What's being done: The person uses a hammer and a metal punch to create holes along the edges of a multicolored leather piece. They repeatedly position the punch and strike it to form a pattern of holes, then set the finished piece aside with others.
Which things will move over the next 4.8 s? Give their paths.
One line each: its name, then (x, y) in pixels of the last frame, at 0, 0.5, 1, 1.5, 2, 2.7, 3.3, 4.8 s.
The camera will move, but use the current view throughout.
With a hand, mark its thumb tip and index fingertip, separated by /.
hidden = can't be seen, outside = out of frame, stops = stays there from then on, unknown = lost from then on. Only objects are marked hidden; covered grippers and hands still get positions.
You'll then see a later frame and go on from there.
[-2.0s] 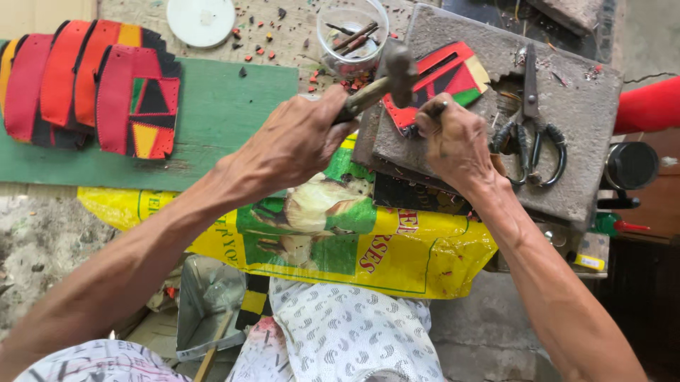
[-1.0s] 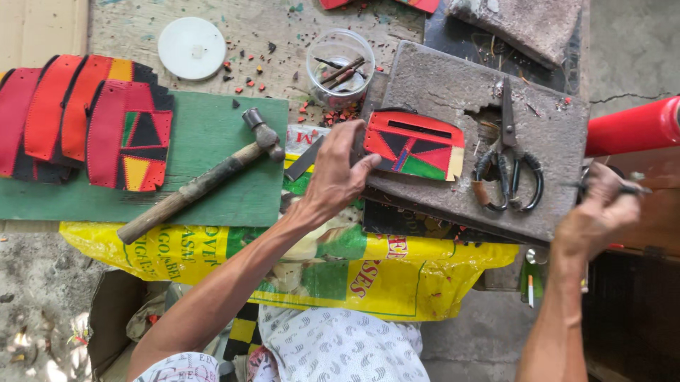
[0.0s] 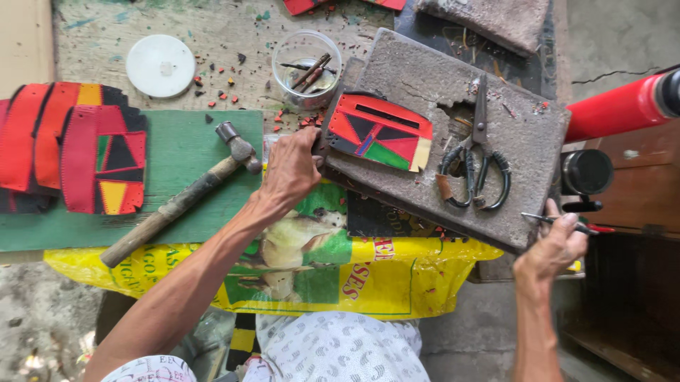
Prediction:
thin dark metal punch: (558, 223) (456, 161) (477, 181) (475, 182) (475, 168) (395, 137) (379, 134) (371, 130)
multicolored leather piece with slot: (379, 132) (378, 136) (382, 155) (386, 153) (378, 155) (372, 135) (361, 144) (380, 158)
left hand: (318, 158)/(318, 144) (335, 125)/(332, 111) (344, 135)/(343, 121) (338, 142)/(344, 121) (345, 149)/(349, 130) (345, 150)/(353, 125) (254, 164)/(243, 136) (347, 97)/(351, 79)
right hand: (576, 215)/(566, 214) (453, 145)/(437, 154) (487, 165)/(470, 166) (478, 166)/(462, 171) (476, 153)/(462, 167) (393, 129)/(387, 133) (367, 135)/(367, 138) (358, 135)/(362, 135)

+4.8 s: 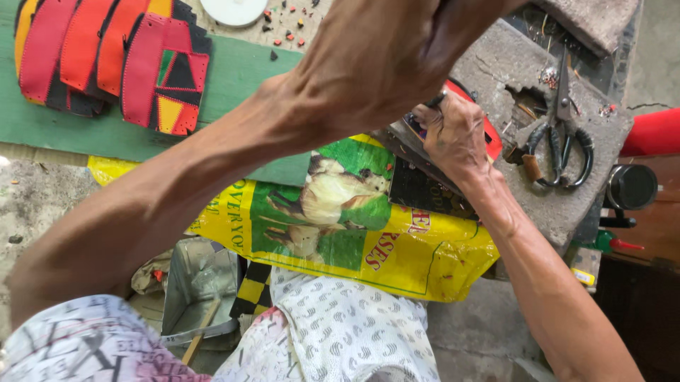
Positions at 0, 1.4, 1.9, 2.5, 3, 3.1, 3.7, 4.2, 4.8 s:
ball-peen hammer with wooden handle: hidden (437, 30) (416, 53) (397, 73) (394, 74) (394, 74) (420, 78) (412, 70) (359, 122)
thin dark metal punch: (432, 103) (436, 107) (438, 107) (441, 106) (440, 110) (439, 111) (440, 109) (438, 110) (456, 113)
multicolored leather piece with slot: (459, 119) (446, 112) (464, 116) (433, 111) (441, 113) stops
left hand: (464, 35)/(469, 19) (438, 65)/(415, 48) (477, 7)/outside (406, 97)/(378, 79) (399, 97)/(374, 78) (401, 98)/(377, 77) (421, 97)/(399, 87) (414, 93)/(390, 87) (358, 129)/(352, 121)
right hand: (419, 105)/(421, 107) (418, 104)/(425, 109) (421, 100)/(424, 104) (428, 105)/(431, 102) (435, 106)/(438, 111) (434, 106)/(438, 110) (427, 107)/(426, 102) (424, 114)/(429, 113) (449, 104)/(446, 113)

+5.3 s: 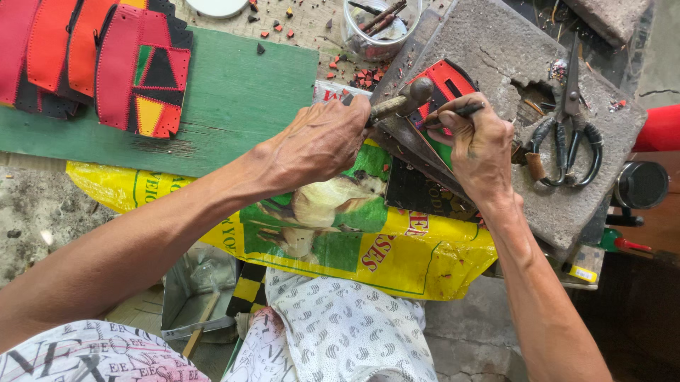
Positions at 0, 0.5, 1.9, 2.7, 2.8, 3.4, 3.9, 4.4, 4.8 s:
ball-peen hammer with wooden handle: (356, 119) (357, 113) (355, 123) (343, 125) (347, 124) (343, 109) (332, 100) (320, 91) (333, 81)
thin dark metal punch: (452, 115) (448, 116) (465, 107) (599, 226) (599, 230) (592, 240) (583, 252) (601, 255) (567, 255)
gray worn slab with hole: (518, 117) (518, 117) (518, 117) (502, 117) (501, 118) (500, 120) (495, 118) stops
left hand: (360, 128)/(350, 117) (365, 118)/(353, 115) (363, 129)/(355, 119) (358, 133)/(344, 120) (361, 133)/(347, 122) (353, 123)/(338, 109) (348, 116)/(328, 104) (328, 101)/(323, 101) (346, 91)/(341, 75)
right hand: (448, 109)/(444, 113) (438, 109)/(437, 114) (463, 91)/(460, 106) (586, 218)/(597, 214) (583, 216)/(596, 214) (569, 225)/(585, 226) (557, 231)/(570, 235) (588, 236)/(591, 237) (567, 239)/(567, 230)

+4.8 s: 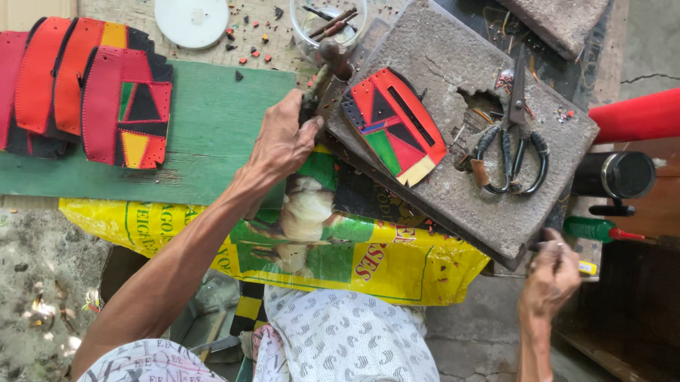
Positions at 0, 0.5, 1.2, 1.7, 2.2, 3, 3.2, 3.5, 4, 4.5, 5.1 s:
ball-peen hammer with wooden handle: (303, 109) (305, 106) (306, 113) (315, 109) (323, 102) (293, 102) (284, 113) (291, 126) (345, 101) (324, 129) (309, 147)
thin dark metal punch: (555, 257) (552, 236) (534, 218) (437, 161) (434, 153) (381, 129) (385, 128) (380, 125) (382, 127) (385, 124) (389, 121)
multicolored leather piece with slot: (393, 126) (393, 126) (393, 126) (350, 147) (356, 136) (323, 164) stops
left hand: (316, 118)/(310, 103) (314, 115)/(305, 109) (326, 120)/(312, 114) (343, 125)/(317, 103) (351, 128)/(320, 100) (321, 108)/(294, 100) (314, 119)/(286, 113) (320, 137)/(292, 134) (352, 133)/(324, 125) (344, 114)/(356, 79) (310, 153)/(304, 143)
right hand: (552, 241)/(553, 231) (549, 221)/(546, 210) (549, 207)/(525, 205) (424, 157)/(429, 153) (423, 150)/(425, 148) (371, 130)/(372, 131) (371, 129)/(372, 131) (365, 130)/(374, 130) (368, 134)/(376, 133) (369, 131)/(375, 127) (376, 126)/(383, 129)

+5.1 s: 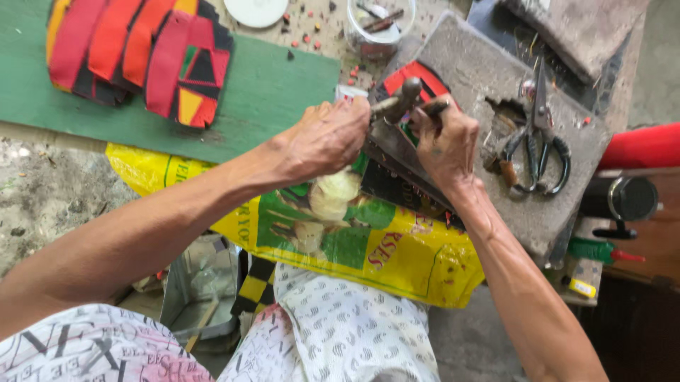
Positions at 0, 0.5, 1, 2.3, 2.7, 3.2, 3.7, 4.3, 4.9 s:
ball-peen hammer with wooden handle: (353, 123) (352, 125) (353, 119) (350, 132) (347, 134) (347, 126) (342, 121) (348, 86) (357, 89)
thin dark metal punch: (430, 109) (432, 120) (427, 116) (427, 112) (448, 108) (467, 135) (492, 129) (437, 109) (429, 108)
left hand: (353, 128)/(348, 119) (355, 133)/(353, 117) (356, 127)/(352, 117) (349, 132)/(347, 126) (344, 142)/(345, 132) (345, 133)/(344, 125) (358, 122)/(351, 119) (368, 96)/(349, 89) (372, 102)/(349, 90)
right hand: (418, 112)/(423, 116) (423, 115)/(423, 118) (415, 118)/(420, 118) (415, 119)/(421, 114) (434, 102)/(439, 118) (462, 125)/(459, 127) (480, 121)/(479, 125) (426, 110)/(424, 113) (417, 109)/(419, 107)

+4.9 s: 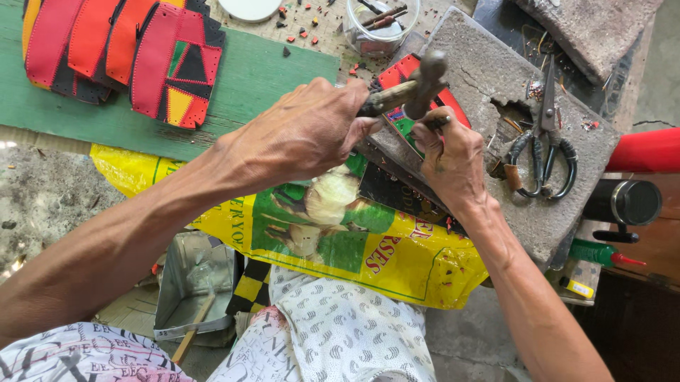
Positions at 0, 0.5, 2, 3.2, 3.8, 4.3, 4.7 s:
ball-peen hammer with wooden handle: (356, 110) (436, 86) (327, 133) (331, 138) (226, 131) (225, 120) (227, 123)
thin dark metal punch: (433, 124) hidden (441, 116) (510, 149) (481, 138) (473, 127) (470, 126)
left hand: (373, 125)/(348, 110) (423, 127)/(395, 111) (350, 142)/(335, 125) (357, 136)/(355, 126) (266, 131)/(253, 118) (315, 125)/(312, 98) (413, 147)/(418, 121)
right hand: (420, 125)/(422, 122) (417, 130)/(421, 122) (434, 115)/(435, 120) (510, 133)/(504, 135) (442, 137)/(480, 122) (436, 141)/(472, 113) (433, 141)/(467, 115)

